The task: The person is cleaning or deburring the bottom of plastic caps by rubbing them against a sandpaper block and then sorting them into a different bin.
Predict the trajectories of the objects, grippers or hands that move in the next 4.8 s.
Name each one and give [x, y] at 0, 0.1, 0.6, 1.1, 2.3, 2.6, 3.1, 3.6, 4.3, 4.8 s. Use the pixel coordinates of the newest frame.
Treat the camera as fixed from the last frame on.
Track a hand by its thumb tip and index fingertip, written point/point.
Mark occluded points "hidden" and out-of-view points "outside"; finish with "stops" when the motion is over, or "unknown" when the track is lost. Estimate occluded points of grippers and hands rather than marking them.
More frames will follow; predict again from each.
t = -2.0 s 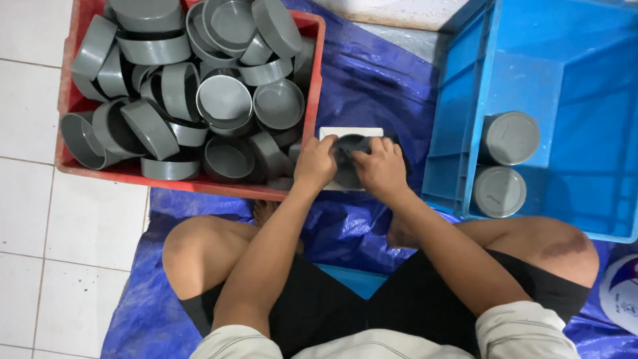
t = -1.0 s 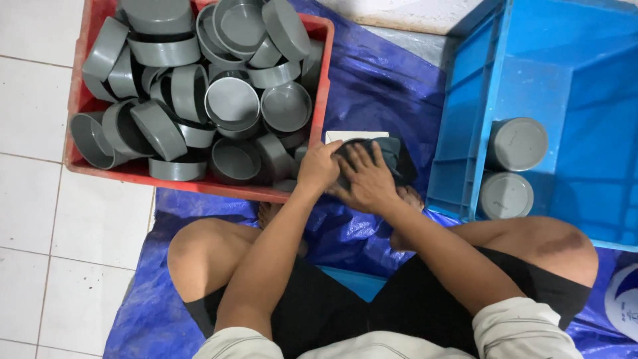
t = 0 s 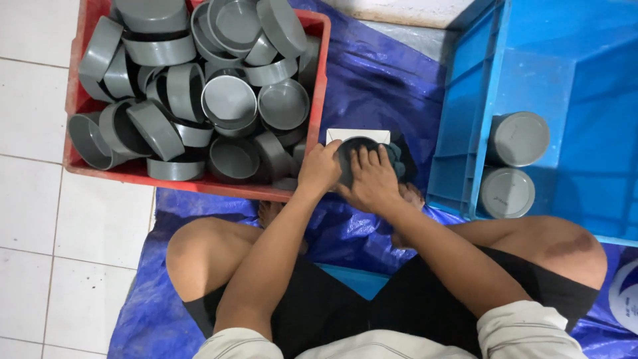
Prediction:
dark teal cloth: [385, 159] [383, 157] [381, 157] [387, 161] [389, 166] [385, 162] [388, 162] [392, 163] [392, 161] [392, 169]
left hand: [334, 153]/[339, 143] [334, 153]/[339, 141] [333, 154]/[340, 142] [334, 153]/[340, 140] [333, 154]/[340, 141] [334, 153]/[340, 141] [335, 153]/[340, 141] [335, 152]/[340, 140] [336, 156]/[334, 152] [336, 153]/[332, 154]
right hand: [335, 189]/[353, 152] [335, 190]/[354, 156] [331, 200]/[336, 159] [335, 184]/[363, 153] [335, 191]/[356, 153] [333, 187]/[349, 150] [334, 187]/[352, 149] [340, 196]/[362, 156] [331, 188]/[352, 150] [335, 193]/[364, 164]

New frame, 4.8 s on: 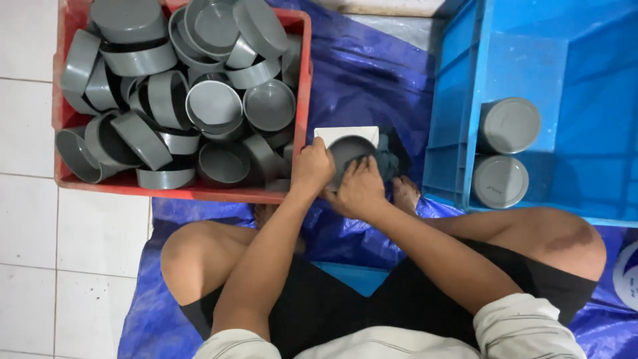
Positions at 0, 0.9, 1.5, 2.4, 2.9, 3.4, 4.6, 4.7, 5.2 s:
dark teal cloth: [382, 165] [382, 156] [380, 153] [375, 150] [376, 172] [373, 150] [376, 150] stops
left hand: [325, 151]/[321, 152] [320, 154]/[330, 136] [323, 149]/[329, 138] [328, 148]/[330, 132] [322, 157]/[331, 131] [325, 145]/[320, 146] [325, 150]/[331, 138] stops
right hand: [325, 192]/[354, 161] [331, 190]/[351, 157] [321, 183]/[349, 145] [321, 192]/[331, 150] [313, 205]/[336, 174] [312, 197]/[325, 150] [323, 183]/[345, 147] [324, 186]/[352, 154] [325, 184]/[348, 148]

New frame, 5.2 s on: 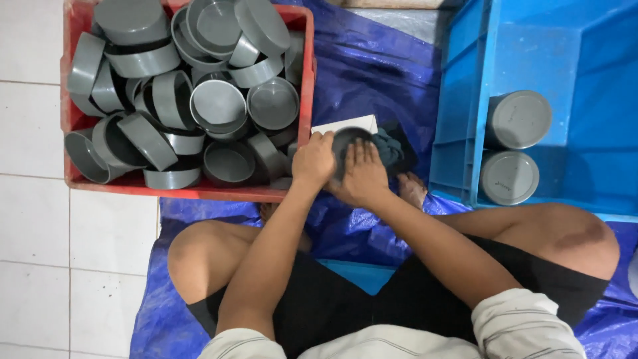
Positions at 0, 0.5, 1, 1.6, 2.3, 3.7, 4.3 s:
gray plastic cap: [352, 153] [351, 156] [348, 156] [353, 157] [349, 157] [314, 145] [322, 137]
dark teal cloth: [383, 151] [382, 151] [374, 145] [381, 168] [376, 147] [376, 150] [380, 151]
left hand: [328, 150]/[331, 133] [327, 151]/[331, 141] [328, 150]/[330, 139] [327, 153]/[336, 131] [329, 147]/[330, 143] [287, 148]/[289, 125] [286, 148]/[295, 128]
right hand: [329, 183]/[351, 146] [326, 181]/[356, 150] [318, 196]/[329, 154] [316, 197]/[350, 165] [324, 184]/[338, 146] [351, 170]/[346, 168] [335, 167]/[341, 132]

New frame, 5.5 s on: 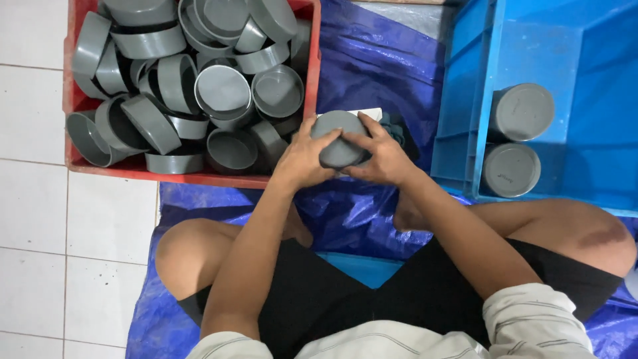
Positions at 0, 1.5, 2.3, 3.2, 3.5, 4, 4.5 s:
gray plastic cap: [339, 139] [510, 152] [612, 163] [598, 159] [593, 163] [560, 170] [523, 167]
left hand: [338, 174]/[339, 131] [484, 195]/[507, 136] [580, 191]/[609, 146] [599, 162]/[602, 138] [596, 165]/[597, 140] [558, 177]/[561, 140] [517, 156]/[521, 138]
right hand: [345, 173]/[345, 134] [507, 195]/[517, 160] [598, 196]/[620, 167] [579, 189]/[609, 157] [572, 194]/[601, 160] [553, 198]/[569, 157] [536, 176]/[553, 148]

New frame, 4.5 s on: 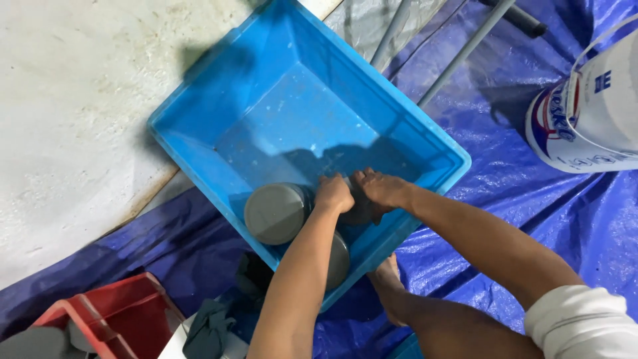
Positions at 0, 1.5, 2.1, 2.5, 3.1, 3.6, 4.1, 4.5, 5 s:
gray plastic cap: [356, 201] [356, 205] [357, 207] [357, 214] [358, 214] [358, 213] [360, 207] [361, 206] [361, 214]
left hand: [344, 197]/[337, 176] [344, 201]/[342, 197] [346, 199]/[347, 186] [346, 205]/[349, 197] [353, 193]/[352, 195] [351, 196]/[353, 197] [344, 207]/[347, 206] [348, 204]/[349, 204] [359, 216]/[352, 209]
right hand: [369, 203]/[354, 172] [374, 203]/[354, 179] [377, 205]/[362, 189] [375, 206]/[364, 195] [371, 208]/[366, 203] [370, 208]/[369, 207] [378, 206]/[382, 209] [376, 205]/[372, 204] [374, 207]/[371, 199]

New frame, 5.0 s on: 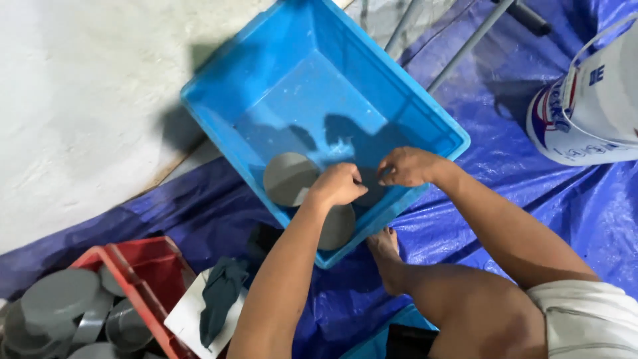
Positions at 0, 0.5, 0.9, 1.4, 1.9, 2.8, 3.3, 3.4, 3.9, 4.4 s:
left hand: [365, 189]/[359, 183] [315, 235]/[312, 221] [210, 327]/[206, 305] outside outside outside outside outside outside outside
right hand: [379, 183]/[376, 177] [323, 245]/[313, 222] [236, 310]/[217, 293] outside outside outside outside outside outside outside

